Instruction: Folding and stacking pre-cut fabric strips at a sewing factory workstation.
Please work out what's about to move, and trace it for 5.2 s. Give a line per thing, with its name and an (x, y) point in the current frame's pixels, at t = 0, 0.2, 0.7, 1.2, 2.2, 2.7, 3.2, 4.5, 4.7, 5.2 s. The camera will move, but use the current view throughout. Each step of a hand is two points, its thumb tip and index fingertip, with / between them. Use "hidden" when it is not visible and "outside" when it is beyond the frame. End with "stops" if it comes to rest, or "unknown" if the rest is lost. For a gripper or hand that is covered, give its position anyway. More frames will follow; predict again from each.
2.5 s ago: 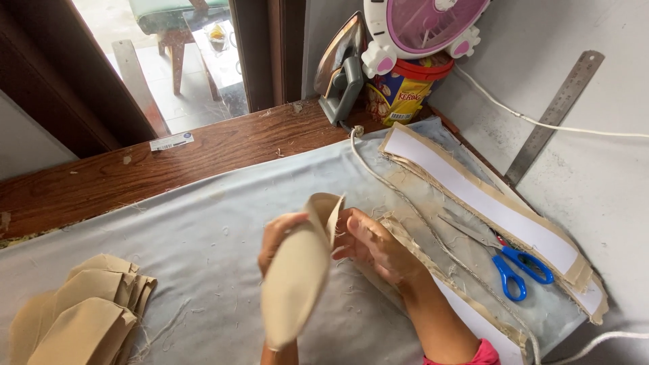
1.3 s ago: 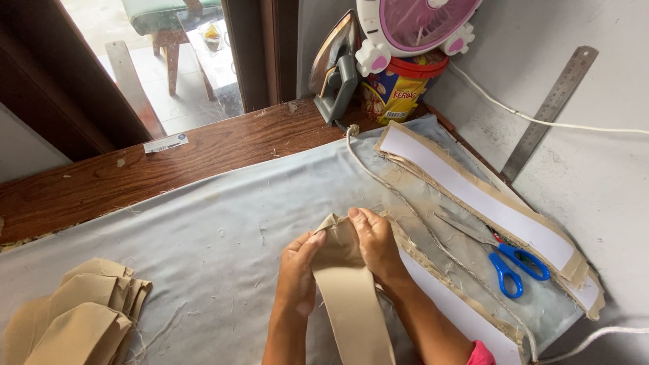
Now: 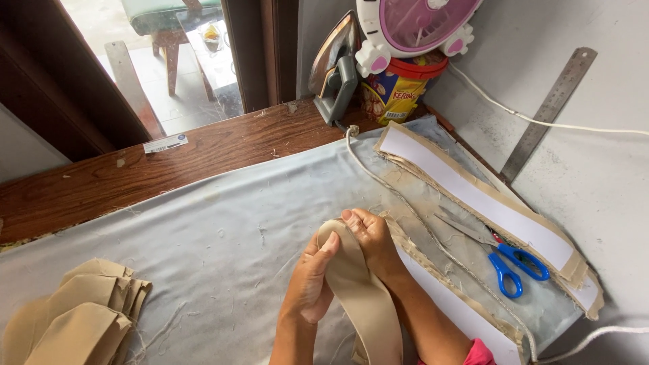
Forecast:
beige fabric collar strip: (369, 309) (368, 309) (363, 299) (322, 274) (281, 210) (287, 203) (287, 210) (306, 227) (305, 227) (283, 218)
left hand: (335, 237)/(345, 225) (334, 236)/(347, 223) (318, 226)/(324, 220) (252, 232)/(260, 241) (289, 229)/(272, 232) (295, 231)/(294, 229) (315, 224)/(313, 227) (347, 247)/(346, 230) (341, 241)/(345, 229) (323, 227)/(327, 224)
right hand: (344, 212)/(356, 236) (345, 216)/(359, 234) (342, 220)/(337, 234) (321, 263)/(329, 265) (332, 230)/(333, 223) (342, 218)/(340, 216) (339, 225)/(337, 227) (341, 234)/(335, 226) (336, 232)/(330, 228) (341, 221)/(348, 244)

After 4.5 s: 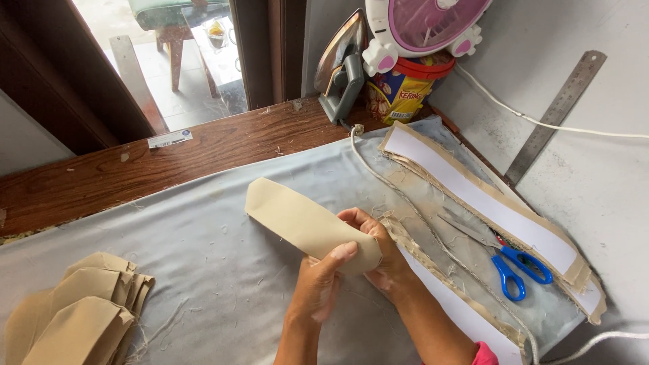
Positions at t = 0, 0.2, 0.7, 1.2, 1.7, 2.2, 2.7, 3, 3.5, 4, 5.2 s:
beige fabric collar strip: (309, 225) (310, 224) (288, 215) (294, 213) (311, 209) (309, 201) (297, 240) (288, 238) (283, 246) (297, 234) (193, 246)
left hand: (351, 246)/(350, 228) (344, 240)/(348, 228) (327, 225)/(330, 222) (318, 222)/(334, 221) (334, 231)/(341, 223) (328, 221)/(324, 238) (281, 223)/(280, 217) (227, 226)/(226, 221) (208, 227)/(209, 224) (220, 230)/(227, 229) (72, 337)/outside
right hand: (345, 232)/(338, 224) (340, 230)/(333, 226) (345, 219)/(351, 243) (334, 237)/(319, 225) (340, 229)/(346, 230) (357, 210)/(342, 208) (343, 228)/(329, 234) (366, 213)/(357, 215) (354, 231)/(353, 228) (371, 225)/(362, 209) (362, 217)/(351, 214)

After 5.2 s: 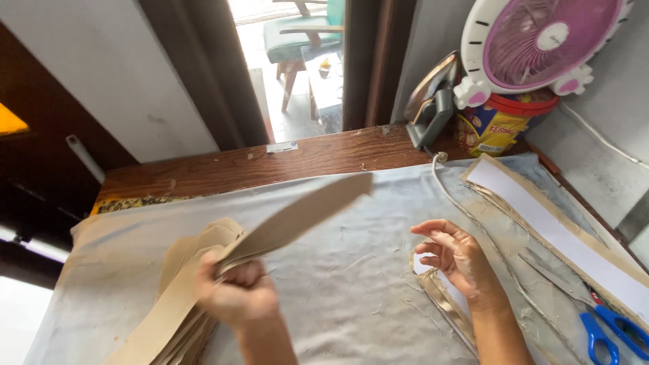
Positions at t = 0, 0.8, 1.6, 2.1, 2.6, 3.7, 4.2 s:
beige fabric collar strip: (294, 220) (160, 311) (200, 262) (200, 262) (200, 262) hidden hidden
stack of beige strips with white interfacing: (451, 299) (451, 299) (451, 299) (473, 323) (458, 331) (443, 235) (429, 241)
beige collar strip with white interfacing: hidden (467, 304) (483, 320) (491, 337) (476, 342) (447, 256) (430, 260)
left hand: (215, 260)/(221, 283) outside (396, 266)/(397, 256) (402, 261)/(402, 260) (387, 256)/(394, 252) (403, 224)/(404, 216) (404, 226)/(407, 218)
right hand: (432, 233)/(421, 229) (446, 238)/(435, 240) (448, 248)/(445, 246) (470, 315)/(497, 304) (459, 310)/(490, 285) (433, 217)/(436, 222) (429, 218)/(437, 199)

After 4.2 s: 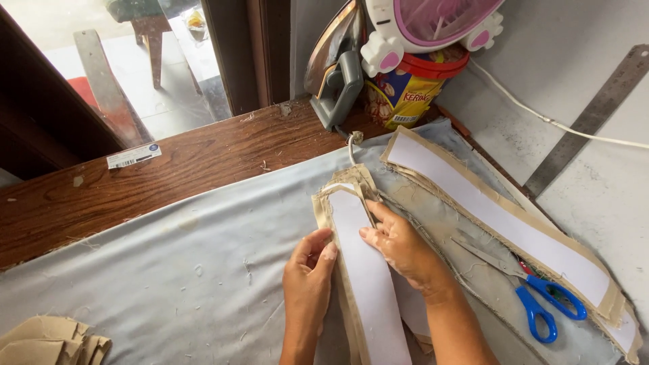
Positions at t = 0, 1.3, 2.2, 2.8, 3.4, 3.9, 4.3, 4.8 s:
stack of beige strips with white interfacing: (367, 279) (446, 245) (520, 262) (509, 272) (535, 272) stops
beige collar strip with white interfacing: (369, 284) (386, 257) (402, 273) (408, 271) (397, 262) (404, 272) (409, 207) (394, 248)
left hand: (331, 247)/(331, 232) (365, 219)/(362, 206) (379, 222)/(372, 226) (380, 237)/(381, 220) (370, 226)/(366, 215) (366, 228)/(371, 206) (337, 211)/(326, 179) (381, 225)/(332, 175)
right hand: (358, 230)/(363, 198) (392, 204)/(381, 189) (416, 238)/(405, 233) (392, 218)/(394, 233) (385, 224)/(389, 227) (390, 233)/(371, 211) (462, 222)/(433, 198) (381, 220)/(393, 196)

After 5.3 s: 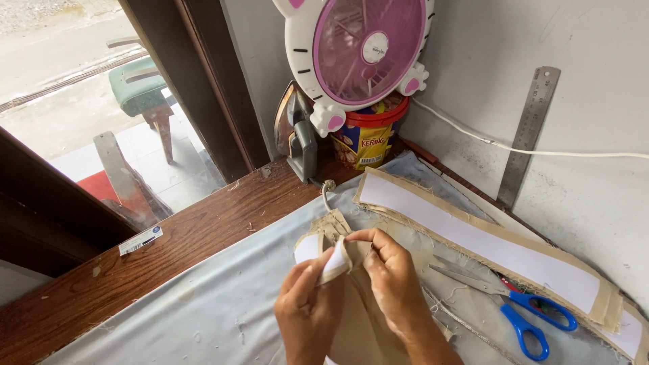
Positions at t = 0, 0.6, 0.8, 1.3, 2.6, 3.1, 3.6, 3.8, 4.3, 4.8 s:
beige collar strip with white interfacing: (353, 309) (352, 321) (353, 322) (353, 322) (360, 322) (366, 329) (361, 319) (359, 318) (349, 325) (358, 328)
left hand: (329, 278)/(329, 254) (322, 271)/(339, 263) (315, 267)/(342, 258) (325, 281)/(350, 254) (344, 286)/(353, 266) (352, 295)/(363, 270) (331, 272)/(334, 253) (328, 271)/(330, 251) (321, 277)/(320, 254) (336, 283)/(335, 262)
right hand: (365, 255)/(346, 243) (350, 247)/(356, 265) (349, 246)/(338, 259) (342, 243)/(334, 265) (351, 261)/(328, 256) (348, 249)/(349, 263) (356, 256)/(342, 249) (350, 259)/(341, 242) (336, 272)/(329, 244) (343, 251)/(314, 256)

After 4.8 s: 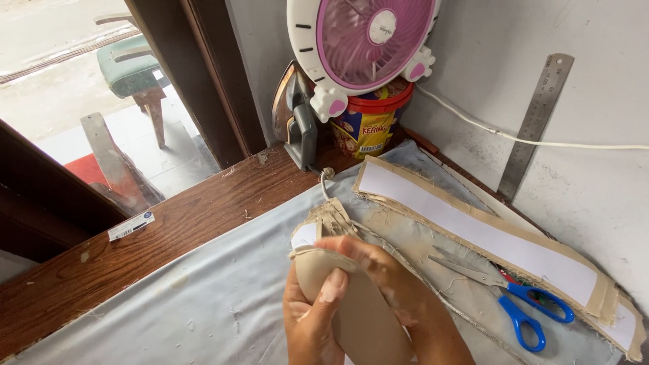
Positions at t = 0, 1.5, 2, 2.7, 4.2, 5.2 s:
beige collar strip with white interfacing: (360, 319) (280, 310) (236, 317) (269, 283) (312, 241) (326, 235)
left hand: (338, 274)/(337, 251) (216, 285)/(217, 292) (158, 313)/(164, 306) (245, 276)/(248, 261) (308, 255)/(307, 277) (319, 260)/(314, 256)
right hand: (347, 240)/(315, 246) (319, 298)/(317, 309) (325, 307)/(330, 315) (331, 278)/(331, 276) (357, 248)/(352, 218) (377, 231)/(372, 209)

